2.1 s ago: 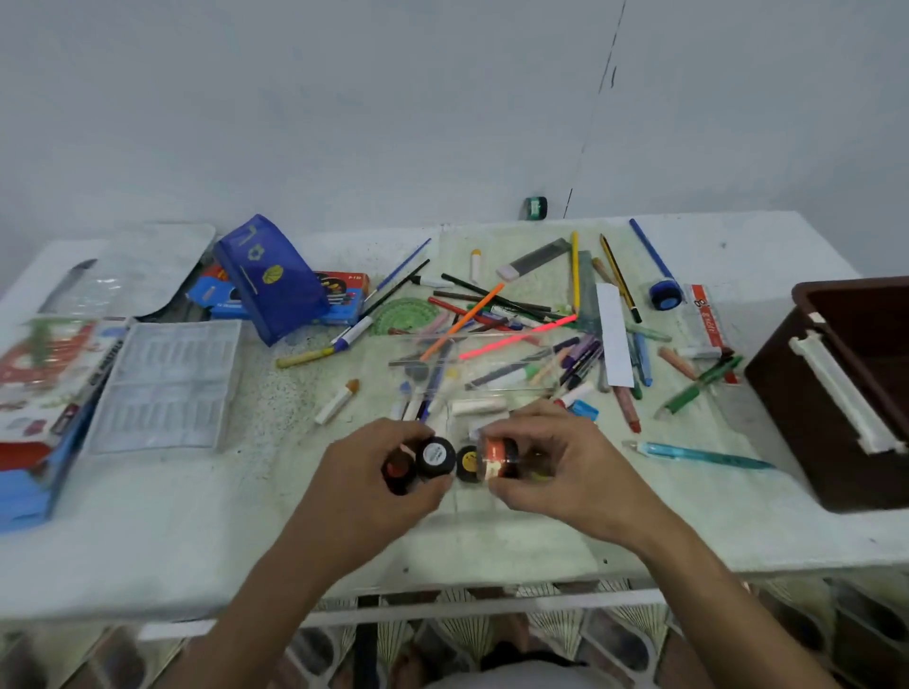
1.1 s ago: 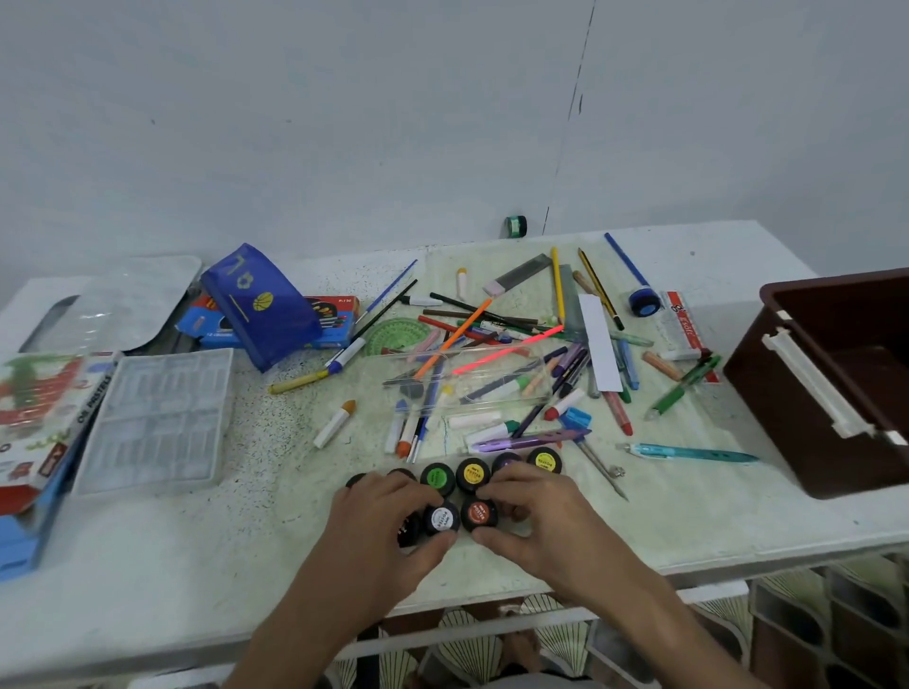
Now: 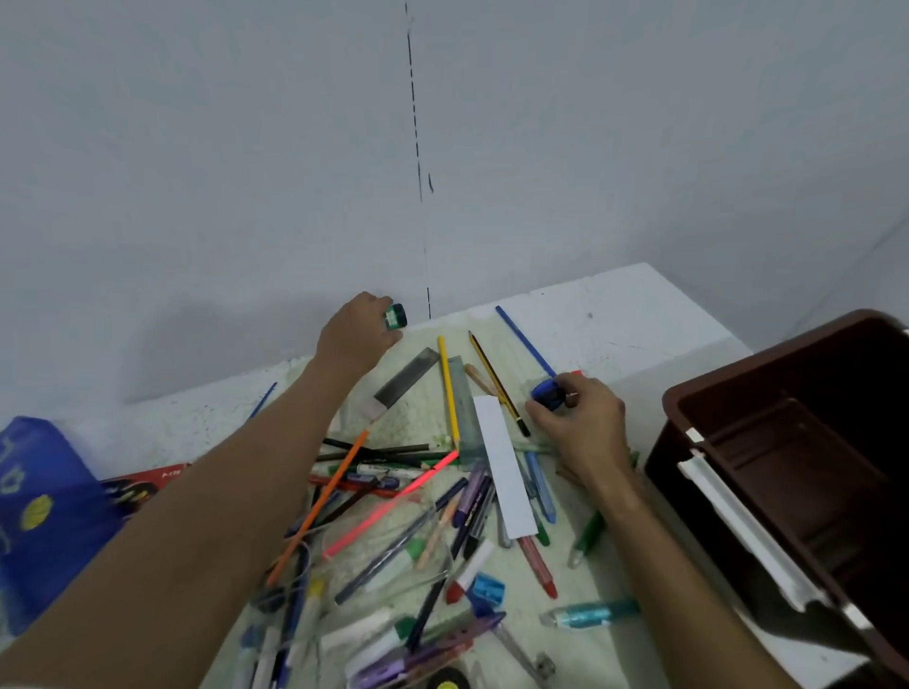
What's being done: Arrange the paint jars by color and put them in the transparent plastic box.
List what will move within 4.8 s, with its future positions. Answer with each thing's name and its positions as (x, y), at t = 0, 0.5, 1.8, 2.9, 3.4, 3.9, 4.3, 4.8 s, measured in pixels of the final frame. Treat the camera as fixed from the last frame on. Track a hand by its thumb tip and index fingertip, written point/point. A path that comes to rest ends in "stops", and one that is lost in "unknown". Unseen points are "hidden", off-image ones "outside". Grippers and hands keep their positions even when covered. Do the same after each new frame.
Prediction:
teal green paint jar: (395, 317) (404, 357) outside stops
blue paint jar: (548, 395) (512, 430) outside outside stops
transparent paint box lid: (376, 561) (376, 561) (376, 561) outside outside outside outside outside
left hand: (397, 331)/(386, 308) (410, 372)/(394, 353) outside outside outside outside outside outside
right hand: (532, 402)/(547, 384) (499, 443)/(512, 405) outside outside outside outside/(452, 686) outside outside/(498, 685)

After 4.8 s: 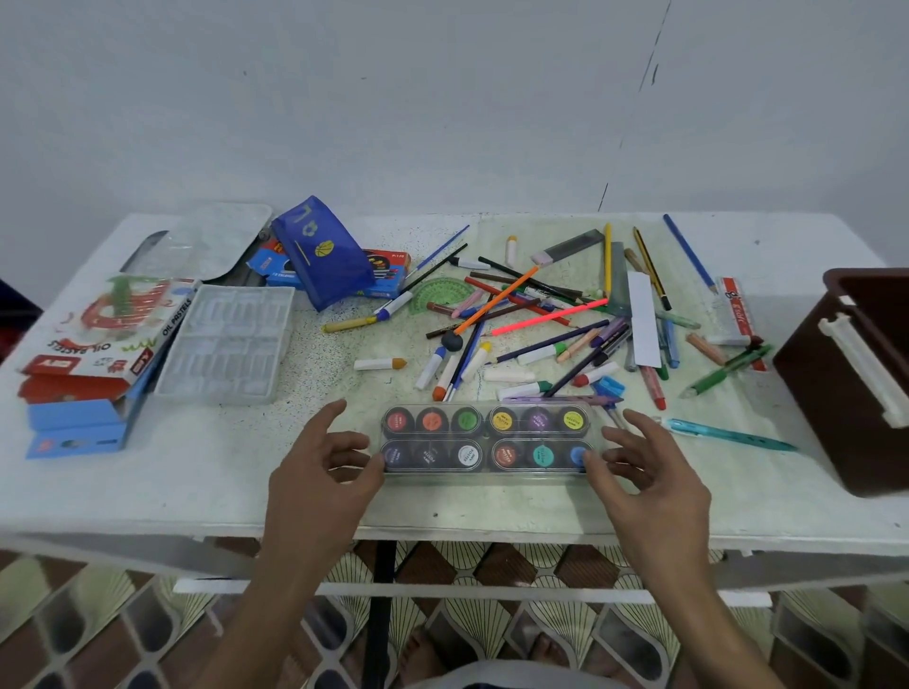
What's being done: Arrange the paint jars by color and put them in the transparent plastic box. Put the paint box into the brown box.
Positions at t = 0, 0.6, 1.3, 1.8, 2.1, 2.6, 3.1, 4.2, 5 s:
paint jar with white label: (469, 456) (469, 456) outside outside outside outside outside hidden hidden
paint jar with red-brown label: (506, 456) (506, 456) outside outside outside outside outside hidden hidden
black paint jar: (432, 456) (432, 456) outside outside outside outside outside hidden hidden
teal green paint jar: (543, 456) (543, 456) outside outside outside outside outside hidden hidden
blue paint jar: (579, 456) (579, 456) outside outside outside outside outside hidden hidden
transparent paint box: (486, 443) (485, 441) outside outside outside outside outside hidden hidden
transparent paint box lid: (486, 438) (486, 435) outside outside outside outside outside hidden hidden
clear plastic marker tray: (153, 277) (153, 277) (153, 277) (153, 277) (153, 277) (153, 277) (153, 277) (153, 277) (134, 285)
left hand: (386, 454)/(353, 397) (420, 496)/(400, 370) outside outside/(872, 334) (898, 411)/(856, 345) (882, 412)/(860, 350) (903, 284)/(859, 267) (193, 353)/(190, 341) (131, 323)/(89, 294)
right hand: (581, 455)/(620, 410) (557, 494)/(582, 376) outside outside outside outside outside (279, 341)/(291, 328) (182, 251)/(219, 209)

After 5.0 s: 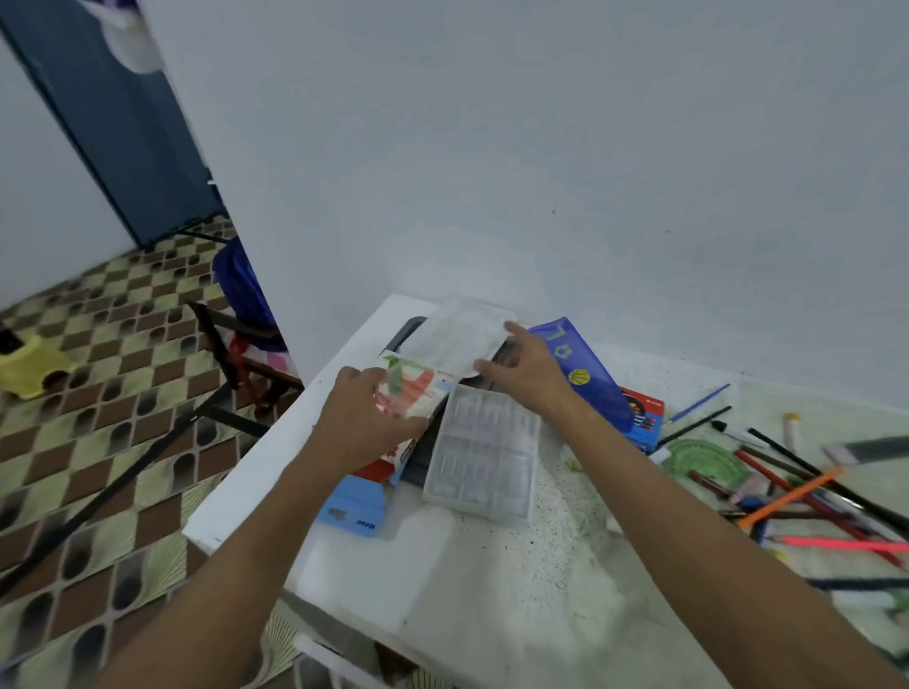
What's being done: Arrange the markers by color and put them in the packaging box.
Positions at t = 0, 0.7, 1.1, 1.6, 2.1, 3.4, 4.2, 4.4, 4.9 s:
clear plastic marker tray: (419, 376) (784, 603) outside outside stops
white marker with ochre tip: (640, 534) (640, 534) (640, 534) (640, 534) (629, 531) (620, 622) (630, 653) (633, 656) (639, 657)
white marker with blue tip: (701, 560) (701, 560) (701, 560) (701, 560) (701, 551) (677, 654) (669, 676) (675, 682) (705, 686)
left hand: (422, 420)/(392, 381) (666, 534)/(674, 530) (651, 611)/(652, 603) (647, 578)/(624, 553) (616, 532)/(618, 518) (627, 663)/(627, 609) (626, 665)/(636, 631) (634, 667)/(640, 632) (691, 596)/(676, 566)
right hand: (474, 361)/(504, 325) outside outside outside/(856, 661) (674, 557)/(711, 574) (647, 642)/(648, 615) (650, 675)/(639, 637) (653, 674)/(645, 630) (788, 615)/(775, 585)

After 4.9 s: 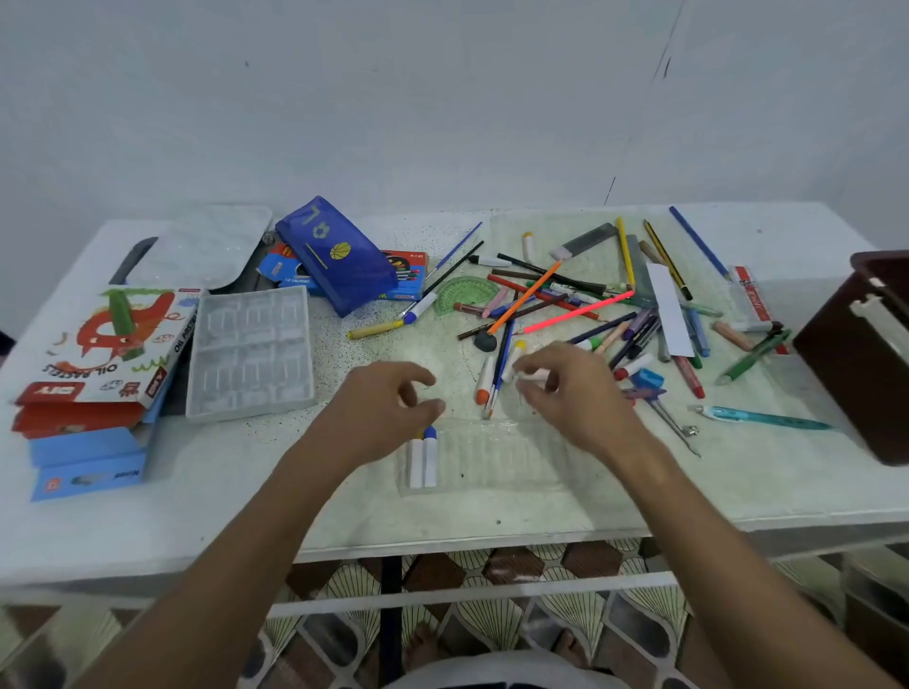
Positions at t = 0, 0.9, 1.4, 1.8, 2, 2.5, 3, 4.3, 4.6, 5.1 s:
white marker with orange tip: (486, 379) (437, 384) (440, 448) (439, 453) (440, 459) (442, 458) (462, 447) stops
white marker with yellow tip: (514, 359) (495, 379) (471, 458) (457, 453) (454, 458) (455, 455) (470, 446) stops
white marker with white tip: (549, 374) (549, 374) (549, 374) (549, 374) (549, 374) (549, 374) (549, 374) (458, 456) (466, 449) (471, 455)
white marker with dark green tip: (564, 388) (564, 388) (564, 388) (564, 388) (564, 388) (564, 388) (566, 386) (500, 438) (487, 460) (486, 459)
left hand: (446, 396)/(438, 380) (441, 373)/(450, 368) (432, 466)/(443, 447) (445, 482)/(446, 461) (445, 477)/(446, 452) (443, 468)/(440, 426) (521, 367)/(523, 349) (474, 462)/(468, 448) (473, 477)/(465, 461) (475, 480)/(473, 448)
right hand: (516, 380)/(508, 363) (498, 389)/(499, 388) (467, 469)/(464, 452) (448, 471)/(454, 444) (461, 464)/(455, 441) (455, 464)/(447, 436) (592, 384)/(591, 370) (480, 438)/(484, 415) (489, 445)/(488, 429) (485, 472)/(479, 444)

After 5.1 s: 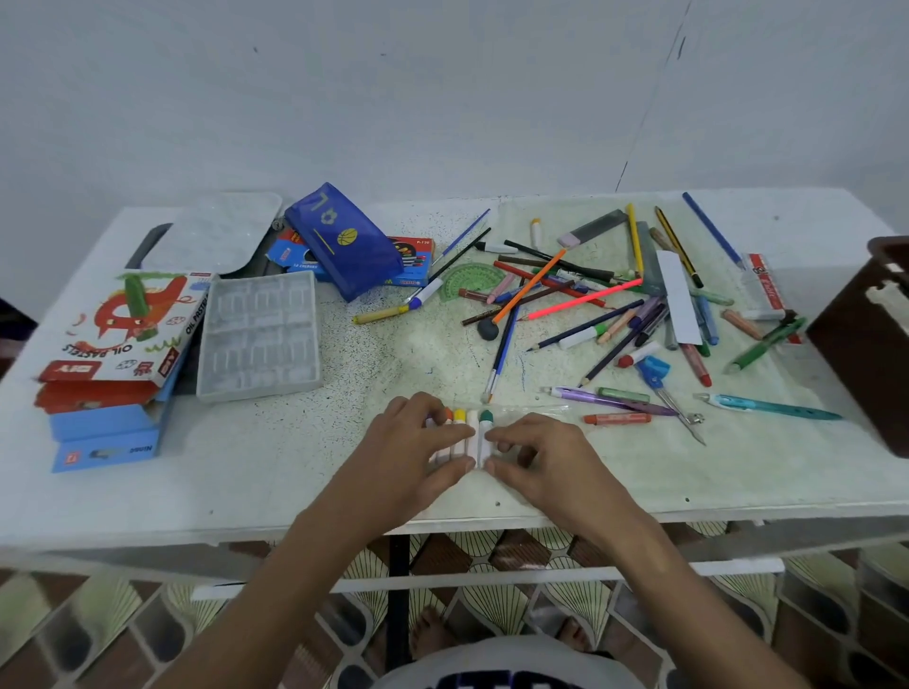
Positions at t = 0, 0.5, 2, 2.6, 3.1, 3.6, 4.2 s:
white marker with white tip: (472, 438) (484, 424) stops
white marker with dark green tip: (484, 439) (502, 424) stops
white marker with violet tip: (425, 294) (425, 294) (493, 419) (510, 428) (512, 425) (532, 417) (532, 417)
white marker with light green tip: (582, 335) (582, 335) (548, 425) (525, 431) (524, 427) (544, 416) (544, 416)
left hand: (475, 462)/(475, 431) (466, 401)/(462, 375) (492, 430)/(504, 411) (508, 461)/(514, 441) (495, 455)/(502, 446) (530, 385)/(525, 374) (530, 243)/(523, 234)
right hand: (485, 454)/(481, 427) (515, 417)/(507, 397) (535, 434)/(534, 426) (518, 460)/(513, 444) (517, 460)/(505, 453) (636, 384)/(629, 376) (654, 357)/(646, 345)

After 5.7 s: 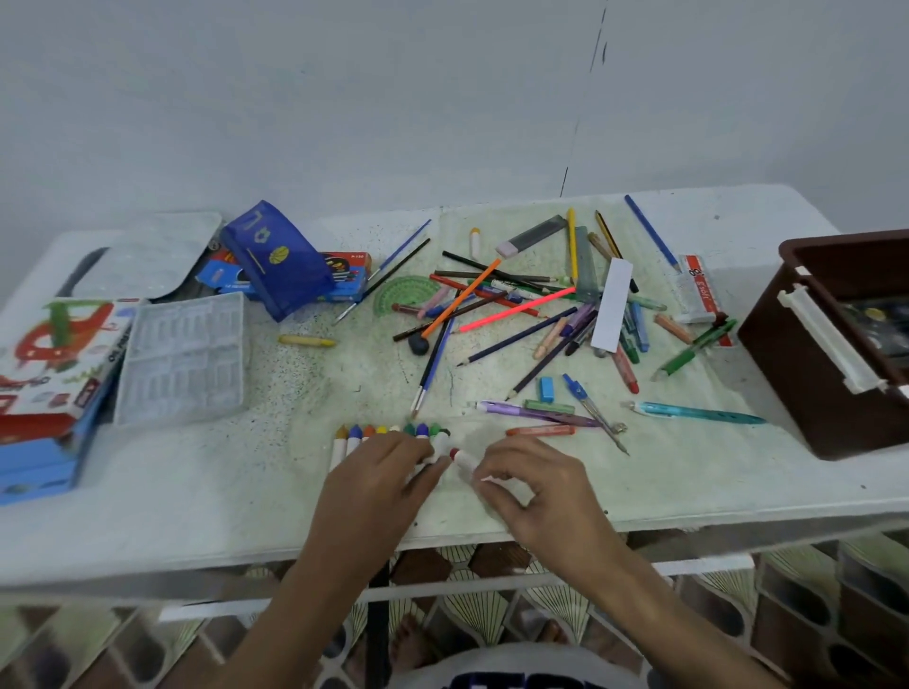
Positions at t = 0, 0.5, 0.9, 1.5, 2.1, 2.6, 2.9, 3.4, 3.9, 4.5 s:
white marker with black tip: (439, 446) (441, 448) (447, 451) (448, 444) (456, 438) stops
white marker with amber tip: (476, 243) (476, 243) (476, 243) (476, 243) (476, 243) (477, 237) (479, 246) (463, 268) (454, 443) (478, 451)
white marker with brown tip: (700, 317) (700, 317) (700, 317) (700, 317) (698, 317) (696, 317) (694, 317) (650, 306) (501, 422) (495, 453)
left hand: (444, 460)/(429, 460) (439, 468)/(437, 465) (454, 484)/(448, 465) (460, 462)/(460, 433) (478, 248)/(465, 239) (479, 251)/(466, 257) (472, 250)/(470, 245) (457, 272)/(452, 267) (459, 453)/(461, 435) (479, 472)/(481, 451)
right hand: (478, 482)/(474, 479) (479, 483)/(471, 479) (464, 473)/(464, 456) (475, 455)/(457, 440) (665, 314)/(677, 306) (686, 316)/(692, 304) (691, 323)/(691, 311) (650, 307)/(649, 295) (501, 431)/(492, 416) (495, 473)/(481, 450)

